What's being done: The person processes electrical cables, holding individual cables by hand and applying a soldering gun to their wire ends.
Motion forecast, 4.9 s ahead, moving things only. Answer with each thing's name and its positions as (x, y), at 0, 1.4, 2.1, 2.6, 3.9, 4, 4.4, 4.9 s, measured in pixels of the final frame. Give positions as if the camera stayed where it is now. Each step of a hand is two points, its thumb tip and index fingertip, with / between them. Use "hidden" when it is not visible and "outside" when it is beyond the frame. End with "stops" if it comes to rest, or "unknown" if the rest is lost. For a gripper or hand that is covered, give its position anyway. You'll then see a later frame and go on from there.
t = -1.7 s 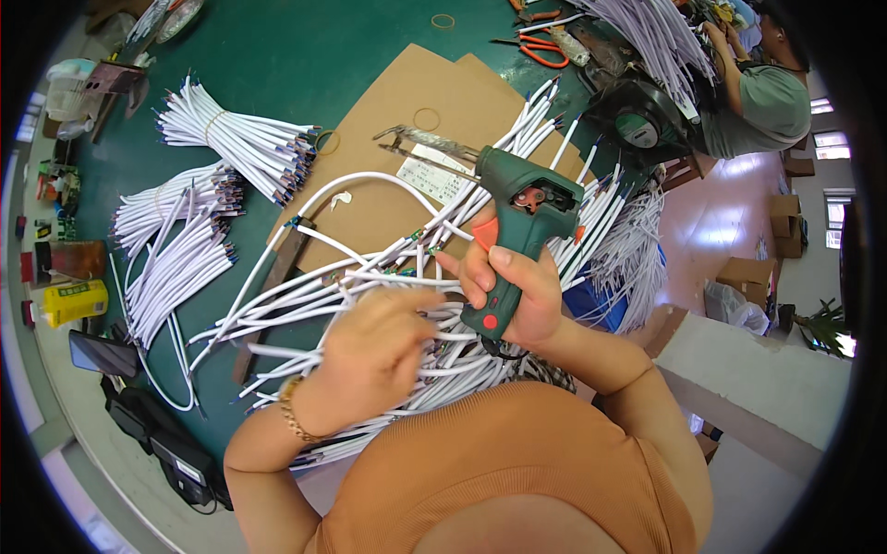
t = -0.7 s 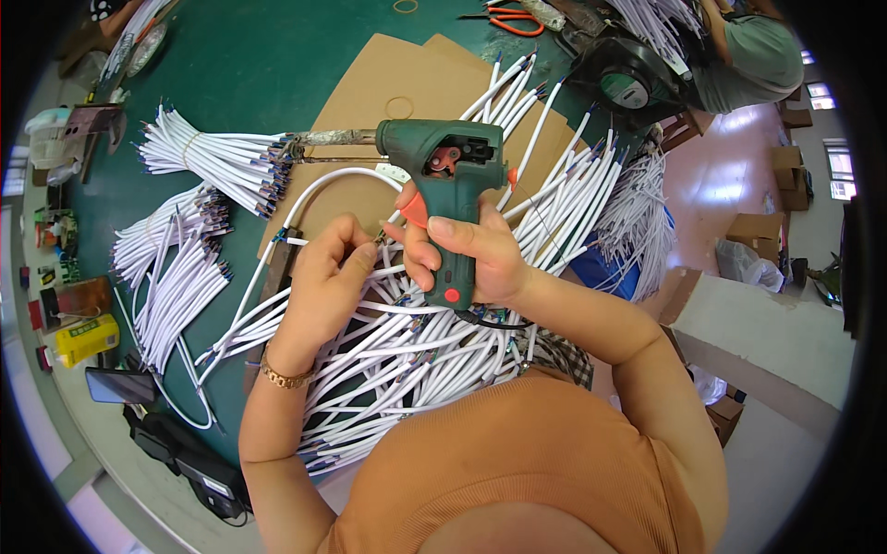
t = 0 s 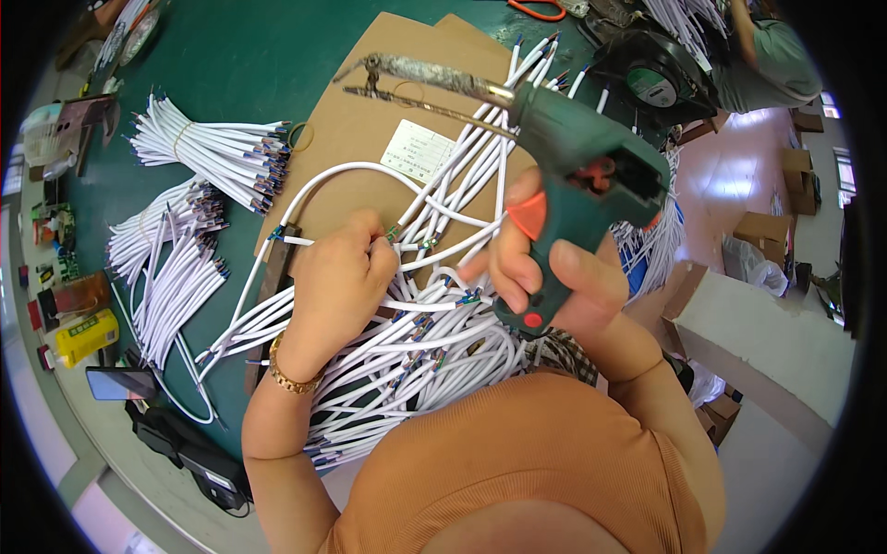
green soldering gun: (571, 161) (549, 299) (567, 301) (551, 301) (556, 314) (560, 316) (565, 306) (558, 308)
right hand: (568, 251)/(514, 185) (539, 354)/(544, 357) (547, 359)/(541, 357) (541, 358)/(549, 367) (543, 369)/(534, 354) (544, 368)/(536, 351) (543, 362)/(552, 360) (542, 364)/(547, 363)

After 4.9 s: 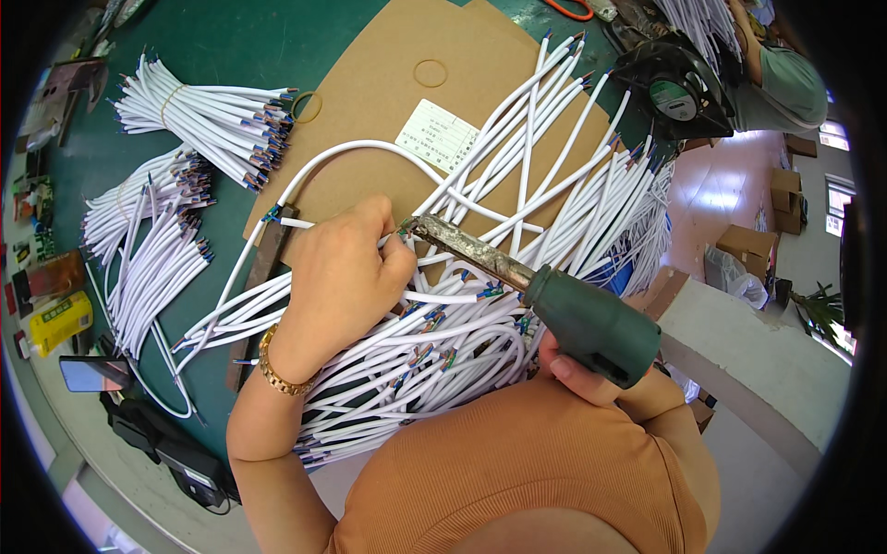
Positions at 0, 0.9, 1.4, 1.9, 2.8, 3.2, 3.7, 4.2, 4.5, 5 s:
green soldering gun: (568, 310) (603, 318) (660, 275) (745, 273) (730, 333) (595, 229) (527, 214) (424, 184) (462, 169) (573, 201)
white branched cable with green junction: (405, 231) (406, 227) (391, 237) (379, 275) (379, 275) (379, 275) hidden hidden hidden hidden
white branched cable with green junction: hidden hidden hidden hidden hidden hidden (418, 244) (383, 274) (381, 271) (374, 268)
left hand: (386, 238)/(378, 243) (387, 241)/(378, 243) (374, 255)/(370, 256) (367, 418)/(381, 412) (440, 423)/(453, 391) (457, 401)/(450, 402) (405, 259)/(408, 245) (368, 258)/(358, 272) (367, 270)/(351, 272) (358, 270)/(349, 280)
right hand: (550, 367)/(555, 365) (558, 380)/(553, 302) (594, 343)/(585, 258) (702, 322)/(708, 242) (697, 378)/(689, 287) (569, 259)/(547, 220) (510, 313)/(461, 247) (439, 271)/(398, 231) (471, 263)/(411, 213) (557, 307)/(503, 216)

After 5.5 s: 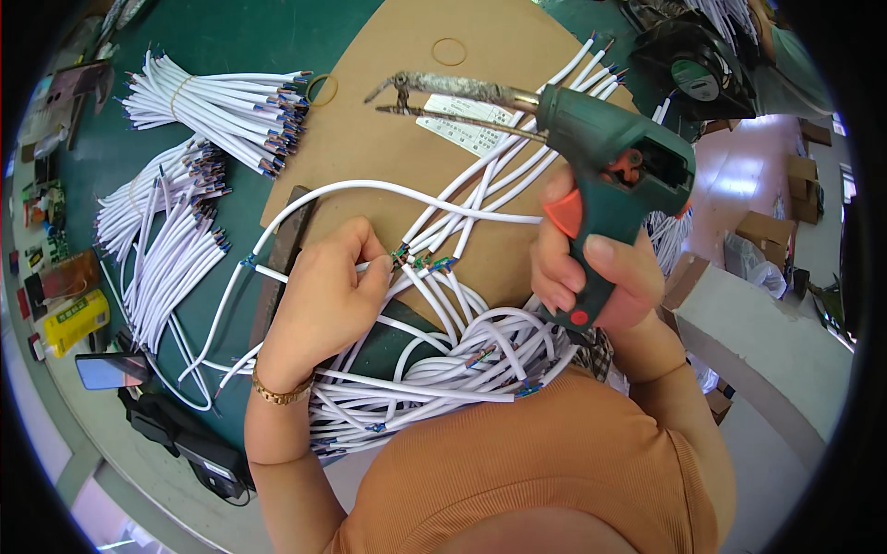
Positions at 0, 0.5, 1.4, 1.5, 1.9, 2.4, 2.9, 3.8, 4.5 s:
green soldering gun: (593, 152) (589, 261) (572, 292) (573, 292) (575, 293) (610, 295) (628, 285) (686, 122) (566, 172)
white branched cable with green junction: (399, 255) (397, 258) (396, 258) (396, 258) (396, 259) (396, 254) (400, 253) (399, 294) hidden
white branched cable with blue junction: (248, 262) (248, 262) (248, 262) (248, 262) (248, 262) (248, 262) (248, 262) (286, 418) hidden
right hand: (605, 238)/(552, 183) (579, 359)/(558, 305) (568, 372)/(573, 365) (571, 373)/(576, 366) (572, 373)/(571, 361) (577, 378)/(575, 357) (590, 373)/(579, 302) (703, 105)/(627, 76) (533, 234)/(499, 192)

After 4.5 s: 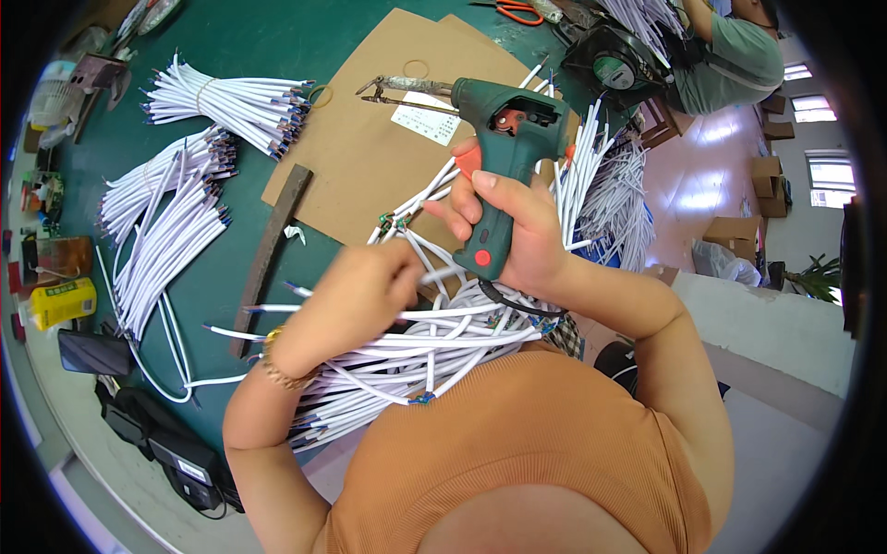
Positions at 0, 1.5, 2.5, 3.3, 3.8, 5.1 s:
green soldering gun: (499, 127) (488, 126) (586, 238) (544, 272) (539, 271) (533, 278)
white branched cable with green junction: (387, 222) (390, 210) (387, 205) stops
left hand: (412, 282)/(410, 278) (382, 238)/(370, 243) stops
right hand: (480, 172)/(454, 151) (488, 169)/(451, 151) (574, 304)/(550, 261) (543, 325)/(544, 318) (540, 321)/(540, 317) (537, 319)/(521, 304)

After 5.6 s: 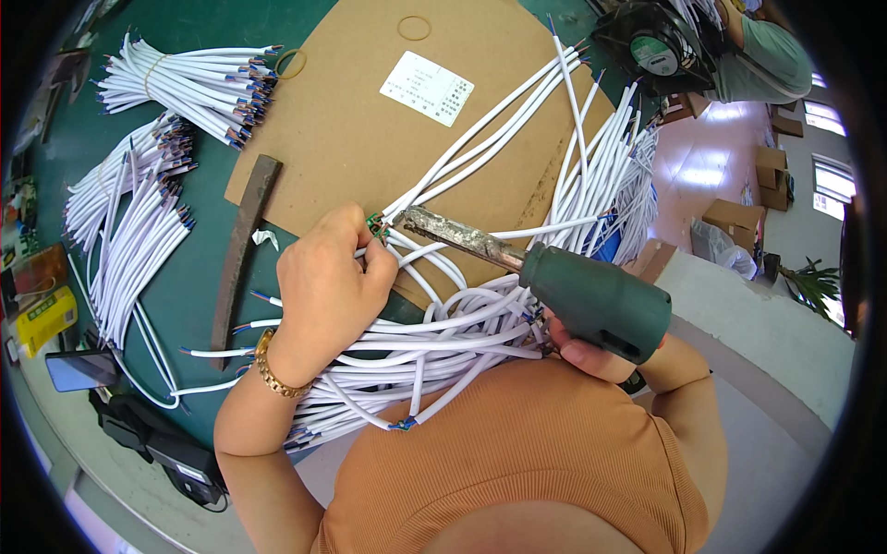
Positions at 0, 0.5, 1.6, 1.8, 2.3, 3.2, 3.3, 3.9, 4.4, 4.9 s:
green soldering gun: (572, 288) (557, 284) (476, 82) (471, 95) (411, 113) (558, 42) (565, 46) (584, 248) (551, 260) (541, 259)
right hand: (565, 348)/(554, 334) (548, 347)/(556, 338) (488, 124)/(444, 122) (468, 146)/(434, 137) (418, 169)/(388, 165) (591, 50)/(528, 44) (615, 77)/(534, 72) (577, 331)/(553, 268) (551, 340)/(531, 297) (547, 336)/(539, 310)

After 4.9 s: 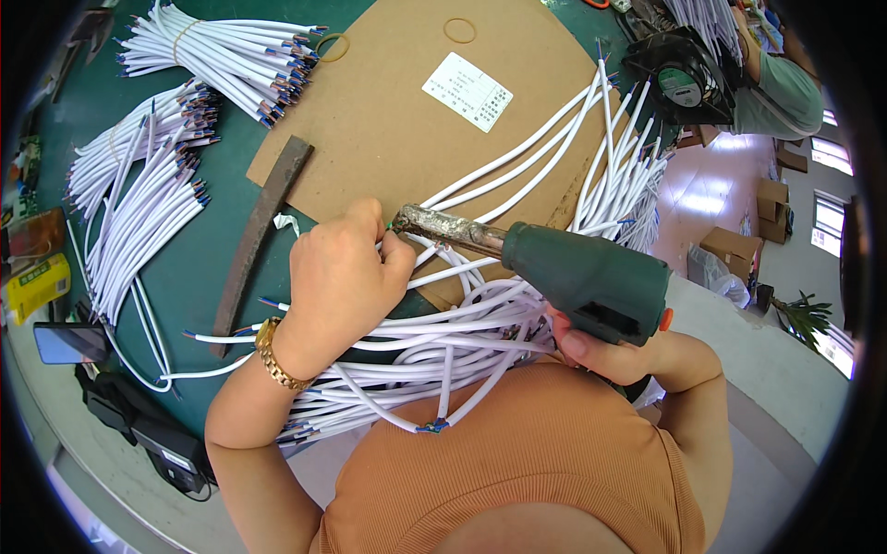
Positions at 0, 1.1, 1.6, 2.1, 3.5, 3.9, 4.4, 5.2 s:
green soldering gun: (563, 270) (553, 281) (557, 280) (585, 267) (499, 129) (470, 105) (479, 102) (556, 93)
left hand: (386, 234)/(371, 245) (382, 239)/(368, 241) (382, 240)/(369, 240) (386, 237)/(369, 239) (391, 255)/(378, 245) (364, 235)/(356, 228) (382, 235)/(362, 246) (374, 236)/(363, 231)
right hand: (563, 344)/(557, 319) (552, 351)/(556, 340) (552, 353)/(552, 338) (568, 347)/(556, 312) (486, 188)/(454, 166) (460, 162)/(431, 151) (471, 158)/(437, 145) (551, 144)/(485, 110)

